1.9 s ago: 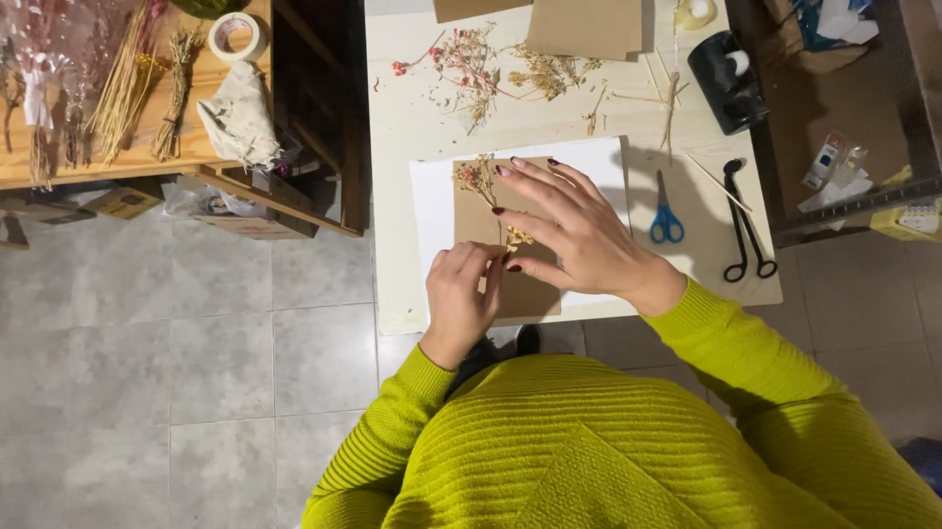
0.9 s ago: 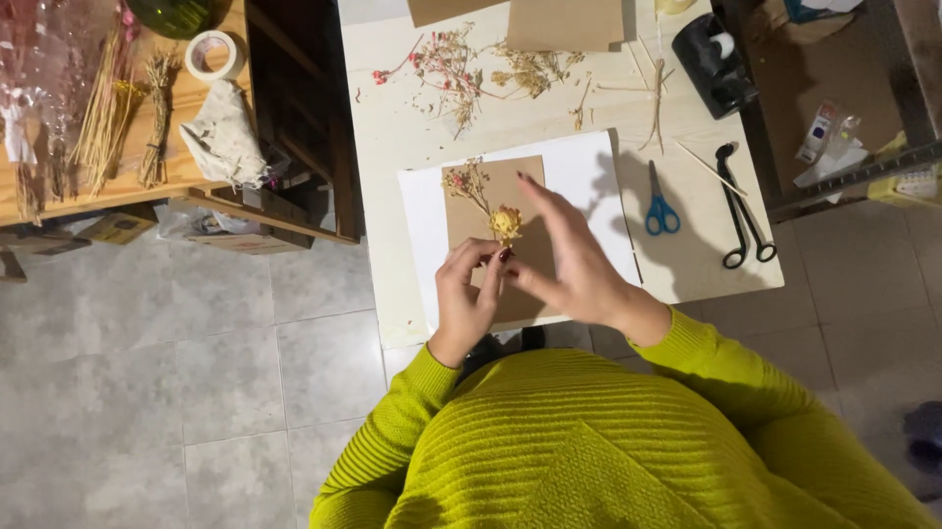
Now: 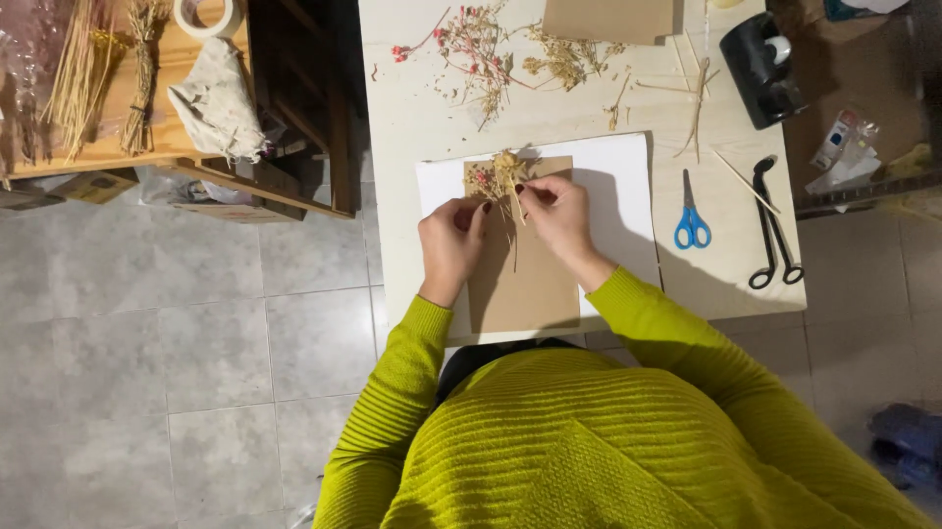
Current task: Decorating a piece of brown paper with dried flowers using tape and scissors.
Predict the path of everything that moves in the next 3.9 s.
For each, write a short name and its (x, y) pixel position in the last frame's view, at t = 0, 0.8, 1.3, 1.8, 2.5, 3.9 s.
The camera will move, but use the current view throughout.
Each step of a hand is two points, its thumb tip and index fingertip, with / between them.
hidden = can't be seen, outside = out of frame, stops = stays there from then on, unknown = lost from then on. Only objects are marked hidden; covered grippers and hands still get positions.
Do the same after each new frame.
left hand: (482, 207)/(478, 204) (485, 196)/(482, 201) (485, 195)/(482, 196) (482, 207)/(484, 208) (470, 199)/(464, 176) (460, 241)/(458, 230)
right hand: (522, 190)/(521, 187) (509, 205)/(512, 207) (515, 207)/(516, 211) (511, 250)/(511, 242) (512, 222)/(515, 220) (620, 215)/(618, 204)

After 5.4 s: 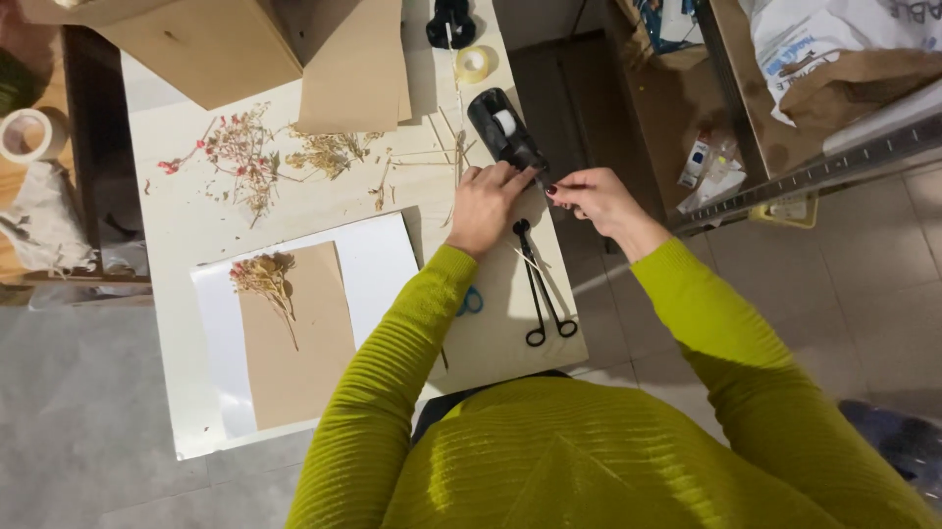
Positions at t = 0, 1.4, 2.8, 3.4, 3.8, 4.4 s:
piece of clear tape: (543, 184) (246, 378) (303, 294) (303, 294) hidden hidden
left hand: (514, 187)/(531, 162) (229, 401)/(217, 402) (283, 302)/(270, 312) (288, 302)/(263, 321) (277, 307)/(249, 327) outside
right hand: (551, 190)/(552, 193) (286, 399)/(288, 320) (325, 283)/(332, 280) (326, 280)/(337, 277) (339, 273)/(352, 266) (312, 326)/(319, 323)

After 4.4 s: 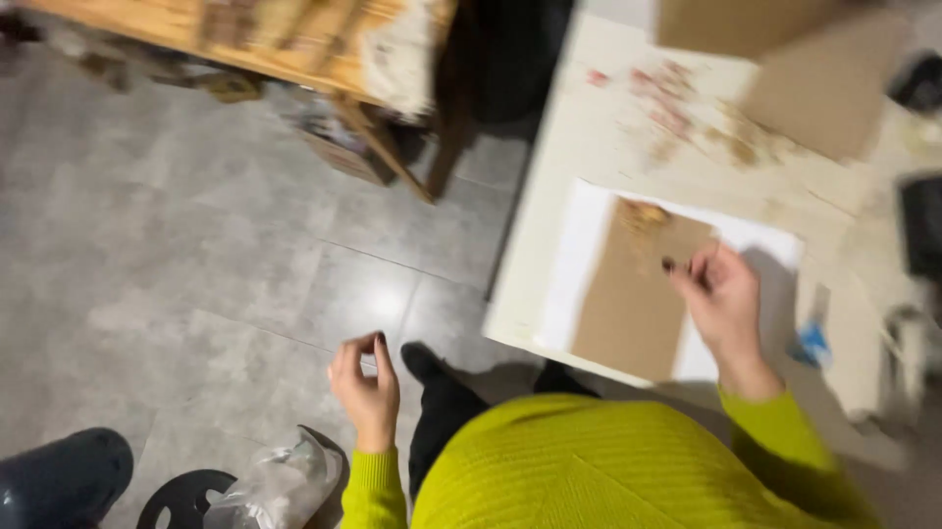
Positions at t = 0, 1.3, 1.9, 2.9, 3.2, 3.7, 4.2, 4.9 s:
left hand: (379, 337)/(376, 338) outside outside outside outside outside outside outside
right hand: (668, 275)/(690, 278) outside outside outside outside outside outside outside

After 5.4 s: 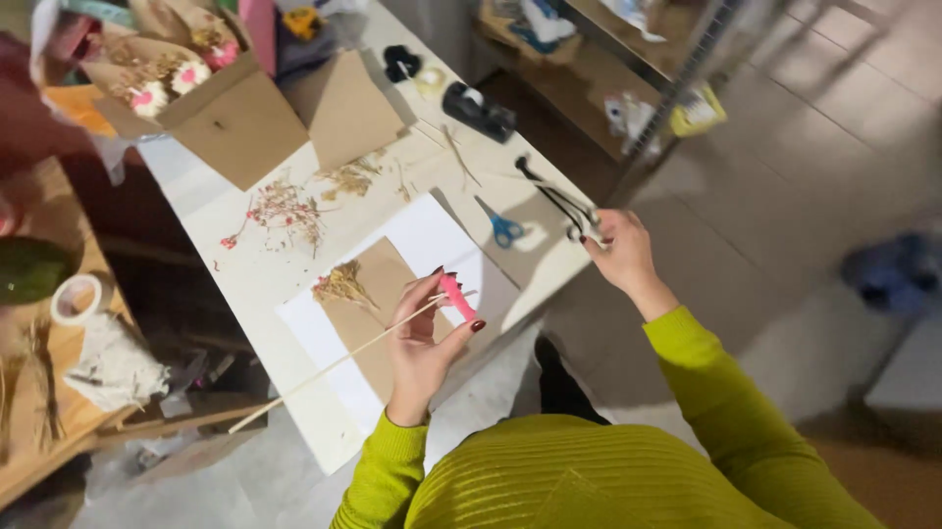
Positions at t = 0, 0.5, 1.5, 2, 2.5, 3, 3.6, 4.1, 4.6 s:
pink flower on a wooden stick: (458, 298) (430, 259) (391, 211) (413, 199) (422, 204) (425, 204) (426, 203) (424, 202) (400, 183)
black wick trimmer scissors: (559, 200) (539, 198) (571, 155) (514, 212) (511, 212) (512, 216) (513, 220) (513, 227) (481, 203)
left hand: (474, 323)/(438, 274) (457, 269)/(407, 239) (419, 222)/(374, 183) (436, 216)/(393, 165) (444, 220)/(403, 172) (447, 220)/(406, 171) (447, 220)/(407, 171) (445, 221)/(405, 169) (419, 197)/(382, 151)
right hand: (583, 240)/(592, 220) (577, 221)/(576, 209) (626, 171)/(584, 194) (567, 239)/(552, 244) (563, 229)/(547, 243) (565, 232)/(549, 242) (572, 233)/(550, 241) (561, 244)/(552, 242) (537, 225)/(527, 220)

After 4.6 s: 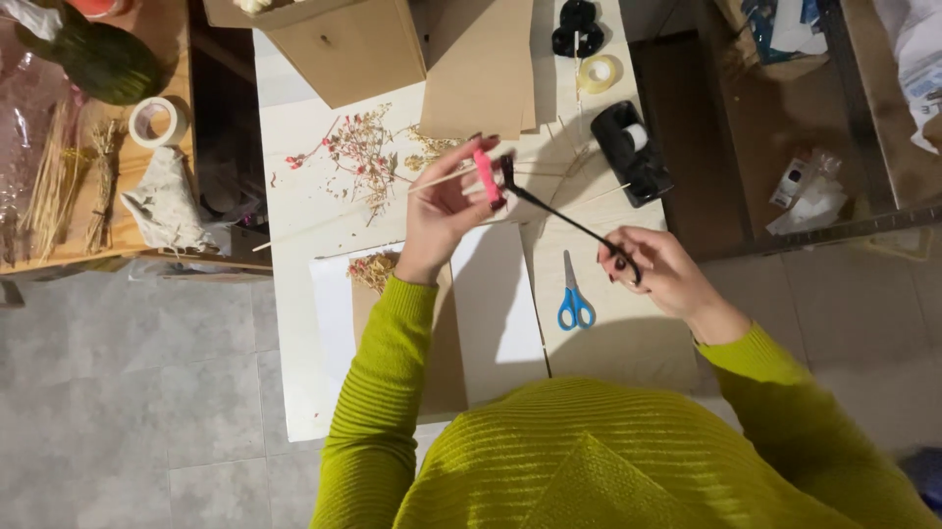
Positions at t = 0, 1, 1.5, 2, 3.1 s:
pink flower on a wooden stick: (486, 176) (483, 292) (398, 223) (422, 244) (400, 251)
left hand: (498, 205)/(479, 139) (434, 289)/(513, 289) (375, 303)/(385, 294) (358, 290)/(361, 284) (378, 294)/(371, 291)
right hand: (614, 274)/(606, 262) (490, 302)/(485, 278) (428, 294)/(415, 288) (434, 293)/(427, 285) (425, 295)/(427, 289)

